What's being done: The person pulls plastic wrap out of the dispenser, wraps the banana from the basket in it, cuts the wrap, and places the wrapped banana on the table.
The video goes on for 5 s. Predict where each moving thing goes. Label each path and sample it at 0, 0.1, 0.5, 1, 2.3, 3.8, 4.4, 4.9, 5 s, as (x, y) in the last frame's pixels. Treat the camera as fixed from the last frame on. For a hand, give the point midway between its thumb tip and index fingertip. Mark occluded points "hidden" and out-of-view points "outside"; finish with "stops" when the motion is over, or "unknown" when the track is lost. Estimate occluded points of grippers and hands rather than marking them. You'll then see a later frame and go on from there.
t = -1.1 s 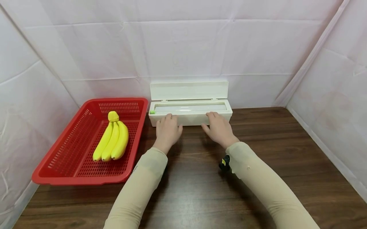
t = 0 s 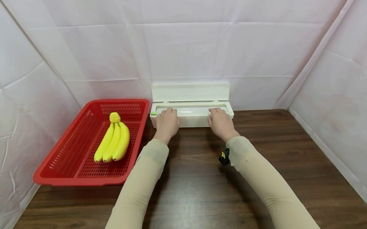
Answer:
left hand: (179, 115) (180, 114) (178, 114) (178, 115) (177, 114) (174, 107) stops
right hand: (210, 113) (210, 112) (212, 111) (213, 110) (214, 110) (214, 107) stops

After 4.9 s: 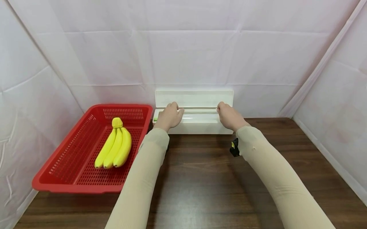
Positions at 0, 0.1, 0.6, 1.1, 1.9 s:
left hand: (181, 111) (180, 112) (175, 113) (172, 114) (171, 113)

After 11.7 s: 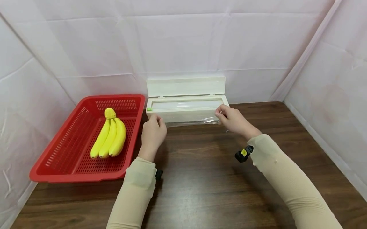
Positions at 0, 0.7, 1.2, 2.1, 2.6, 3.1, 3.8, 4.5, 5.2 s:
clear plastic wrap: (188, 117) (189, 120) (189, 123) (189, 126) (189, 127) (189, 128) (189, 130) (189, 131) (189, 133)
left hand: (164, 120) (165, 126) (165, 129) (165, 133) (165, 137) (165, 140) (165, 144) (165, 147) (165, 150)
right hand: (216, 115) (217, 121) (217, 124) (216, 129) (216, 132) (216, 135) (215, 139) (215, 143) (215, 146)

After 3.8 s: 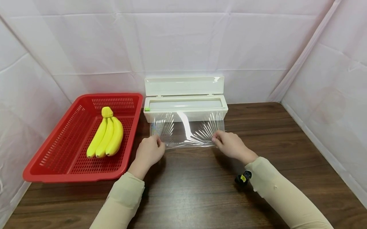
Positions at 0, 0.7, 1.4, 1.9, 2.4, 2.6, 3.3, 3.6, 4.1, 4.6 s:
clear plastic wrap: (188, 130) (187, 131) (187, 133) (187, 134) (188, 135) (188, 135) (188, 137) stops
left hand: (163, 144) (163, 147) (163, 149) (162, 151) (161, 152) (162, 154) (162, 157) (160, 158) (160, 159) (159, 161)
right hand: (214, 139) (213, 143) (213, 146) (212, 148) (212, 148) (213, 149) (214, 153) (214, 154) (214, 157) (215, 159)

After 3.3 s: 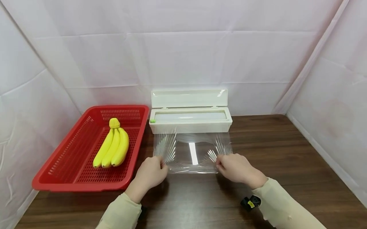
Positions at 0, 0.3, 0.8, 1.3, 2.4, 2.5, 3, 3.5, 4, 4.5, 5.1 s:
left hand: (166, 167) (165, 168) (164, 169) (164, 171) (164, 175) (164, 176) (164, 178) (164, 179) (168, 178) (169, 181) (168, 177)
right hand: (219, 164) (219, 165) (219, 168) (219, 170) (220, 176) (220, 176) (220, 179) (220, 181) (218, 179) (221, 182) (224, 178)

